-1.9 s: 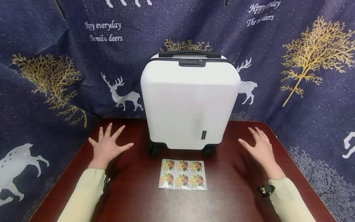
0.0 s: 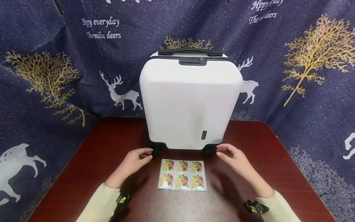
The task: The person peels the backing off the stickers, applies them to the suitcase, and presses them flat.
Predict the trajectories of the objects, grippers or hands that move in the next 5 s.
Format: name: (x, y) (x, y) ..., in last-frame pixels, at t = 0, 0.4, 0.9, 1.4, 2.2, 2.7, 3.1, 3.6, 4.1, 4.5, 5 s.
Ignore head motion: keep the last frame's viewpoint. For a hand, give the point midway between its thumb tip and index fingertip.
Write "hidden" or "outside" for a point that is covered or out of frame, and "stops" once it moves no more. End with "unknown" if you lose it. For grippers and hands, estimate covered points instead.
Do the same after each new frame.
left hand: (150, 155) (156, 159) (159, 158) (160, 158) (163, 160) (162, 159) (158, 160) (158, 160) (164, 160) (165, 163) (165, 163)
right hand: (217, 151) (202, 154) (189, 159) (182, 163) (173, 165) (175, 166) (175, 165) (175, 164) (175, 165) (175, 166) (168, 163)

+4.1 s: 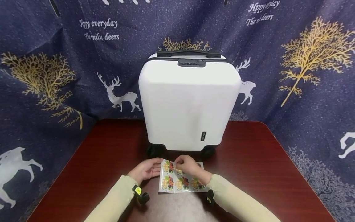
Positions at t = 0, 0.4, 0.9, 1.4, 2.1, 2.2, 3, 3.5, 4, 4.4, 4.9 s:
right hand: (174, 166) (174, 168) (168, 165) stops

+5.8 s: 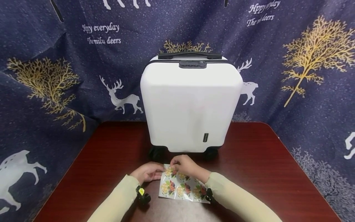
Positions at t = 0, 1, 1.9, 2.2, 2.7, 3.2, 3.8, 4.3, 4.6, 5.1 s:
floral sticker: (171, 171) (174, 171) (175, 167) (172, 163) (170, 153) (170, 145) (169, 133) (165, 125) (165, 117) (163, 112)
right hand: (170, 168) (173, 168) (175, 164) (175, 159) (173, 150) (173, 142) (172, 131) (170, 123) (169, 117) (168, 111)

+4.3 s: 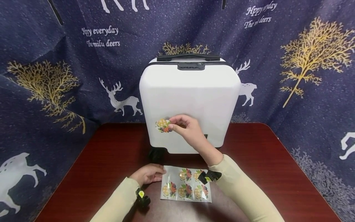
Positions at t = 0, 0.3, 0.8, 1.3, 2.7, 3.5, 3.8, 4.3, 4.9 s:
floral sticker: (164, 126) (163, 119) (162, 113) (161, 111) stops
right hand: (168, 124) (168, 119) (166, 112) (166, 109) stops

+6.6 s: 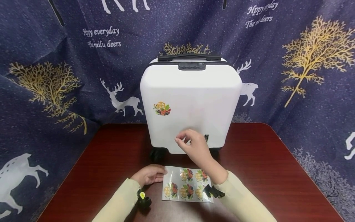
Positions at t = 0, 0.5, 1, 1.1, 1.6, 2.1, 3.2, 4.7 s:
left hand: (167, 173) (167, 173) (167, 172) (167, 172) (167, 173) (166, 172) (167, 173) (179, 176)
right hand: (175, 140) (179, 152) (183, 160) (183, 161) (184, 167) (184, 174) stops

